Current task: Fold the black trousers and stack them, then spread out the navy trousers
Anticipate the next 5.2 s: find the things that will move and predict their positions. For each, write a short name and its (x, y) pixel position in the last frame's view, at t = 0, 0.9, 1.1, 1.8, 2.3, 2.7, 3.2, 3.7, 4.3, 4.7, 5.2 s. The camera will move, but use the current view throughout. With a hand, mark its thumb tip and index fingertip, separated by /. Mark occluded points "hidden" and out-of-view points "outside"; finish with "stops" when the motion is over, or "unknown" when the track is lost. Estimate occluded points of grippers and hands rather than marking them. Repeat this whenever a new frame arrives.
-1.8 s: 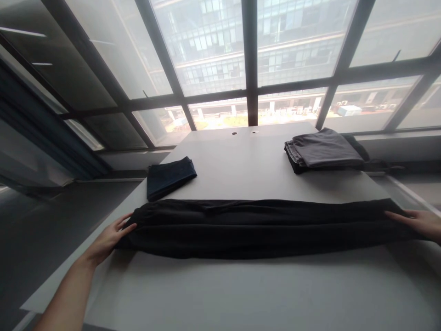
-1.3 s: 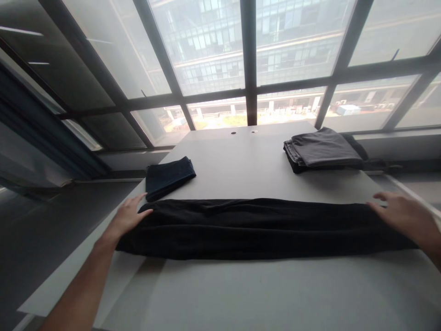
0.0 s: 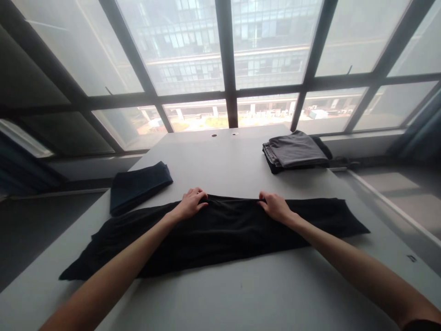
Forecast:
black trousers: (231, 230) (232, 230) (238, 228) (235, 230) (240, 229) (238, 231) (225, 231) (214, 235) (217, 236) stops
left hand: (208, 201)/(208, 199) (215, 203)/(219, 196) (221, 231)/(226, 225) (184, 268)/(189, 270) (227, 236)/(233, 217) (218, 208)/(221, 196) (170, 214)/(178, 208) (170, 226)/(169, 212) (106, 244)/(97, 251) (126, 249)/(130, 240) (108, 244)/(104, 234)
right hand: (259, 203)/(261, 202) (305, 205)/(304, 201) (299, 226)/(298, 225) unknown

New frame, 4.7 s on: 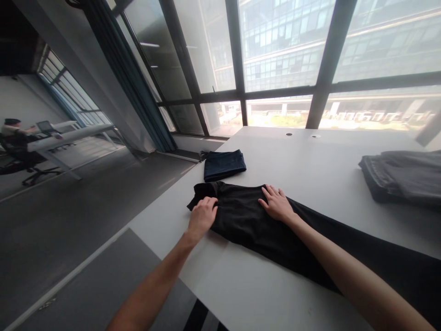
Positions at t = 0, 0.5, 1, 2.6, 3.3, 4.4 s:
black trousers: (281, 234) (282, 235) (282, 235) (281, 236) (287, 228) (285, 234)
left hand: (214, 205)/(217, 201) (206, 197)/(204, 189) (205, 198)/(207, 197) (206, 189)/(206, 194) (201, 190)/(201, 191) (253, 211)/(256, 197)
right hand: (259, 200)/(262, 188) (260, 200)/(262, 188) (260, 200)/(263, 188) (261, 199)/(263, 188) (264, 258)/(257, 227) (278, 222)/(274, 206)

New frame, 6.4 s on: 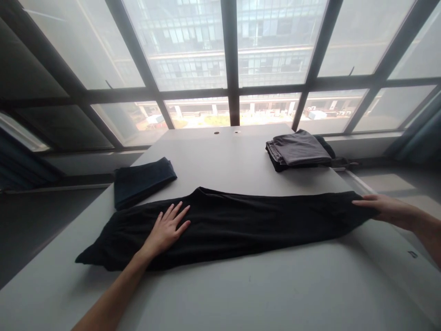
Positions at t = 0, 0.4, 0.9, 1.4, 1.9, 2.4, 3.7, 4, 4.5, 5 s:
black trousers: (231, 226) (228, 227) (210, 227) (206, 228) (206, 229) (202, 229) (181, 237) (183, 234) (176, 236) (206, 223)
left hand: (189, 221)/(190, 207) (210, 218)/(215, 206) (218, 212)/(229, 220) (213, 211)/(222, 226) (214, 211)/(221, 215) (177, 205)/(184, 210) (151, 227)/(155, 220) (146, 229)/(150, 214) unknown
right hand: (344, 195)/(348, 202) (290, 190)/(292, 189) (221, 233)/(226, 232) (218, 243)/(216, 250) (233, 217)/(227, 213) (248, 208)/(242, 196) (243, 230)/(232, 216) (242, 214)/(239, 208) (226, 212)/(228, 219) (254, 208)/(255, 209)

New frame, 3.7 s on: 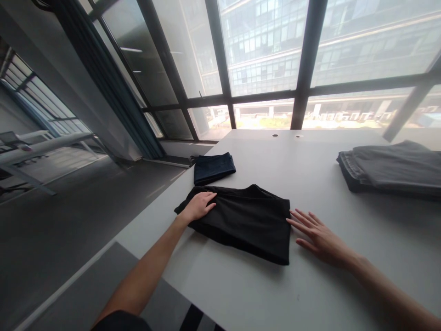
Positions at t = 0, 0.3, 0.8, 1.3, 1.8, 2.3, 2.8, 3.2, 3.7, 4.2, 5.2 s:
black trousers: (236, 221) (237, 219) (234, 218) (258, 218) (285, 218) (284, 218) (288, 219) (289, 217) (285, 216) (280, 217) (253, 209)
right hand: (297, 240)/(286, 221) (299, 222)/(295, 215) (281, 214)/(282, 222) (313, 222)/(314, 223) (332, 202)/(327, 194) (311, 212)/(312, 197) (325, 213)/(326, 198) (345, 212)/(347, 204) (345, 219)/(346, 216) (331, 209)/(321, 198) (263, 196)/(258, 192)

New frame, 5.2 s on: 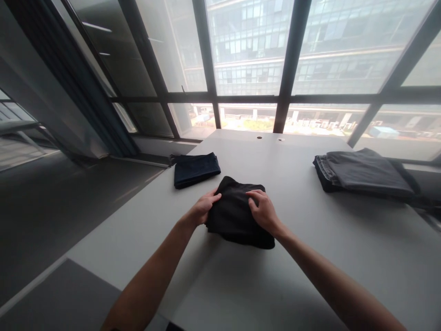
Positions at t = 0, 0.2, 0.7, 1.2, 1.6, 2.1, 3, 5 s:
black trousers: (238, 212) (236, 214) (239, 216) (243, 217) (241, 215) (242, 215) (247, 216) (372, 159)
left hand: (224, 196)/(227, 188) (221, 197)/(224, 189) (238, 213)/(240, 199) (235, 208)/(236, 197) (241, 218)/(244, 204) (241, 217)/(243, 203) (238, 214)/(239, 201) (239, 208)/(240, 202)
right hand: (248, 199)/(244, 195) (239, 220)/(238, 207) (244, 227)/(245, 208) (261, 220)/(265, 205) (247, 198)/(252, 188) (262, 207)/(261, 210) (265, 220)/(260, 210) (342, 147)/(352, 143)

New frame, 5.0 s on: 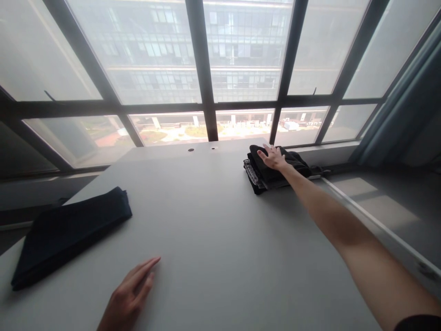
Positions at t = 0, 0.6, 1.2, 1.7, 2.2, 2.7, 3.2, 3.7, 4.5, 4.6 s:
black trousers: (279, 162) (277, 167) (275, 170) stops
navy trousers: (71, 234) (71, 234) (71, 234) (71, 234) (79, 232) (85, 234) (110, 237) (169, 234) (194, 240) (194, 240)
left hand: (154, 275)/(160, 260) (157, 281)/(165, 268) (153, 289)/(164, 281) (96, 265)/(102, 251) (76, 236)/(71, 230) (88, 241)/(83, 234) (115, 246)/(110, 235) (170, 251)/(170, 233) (216, 276)/(212, 238) (214, 272)/(211, 237)
right hand: (258, 154)/(265, 148) (247, 166)/(247, 159) (204, 238)/(201, 226) (207, 237)/(205, 224) (207, 237)/(205, 224) (206, 237)/(204, 224) (206, 236)/(204, 224) (219, 213)/(217, 206) (228, 226)/(225, 235) (224, 232)/(222, 237)

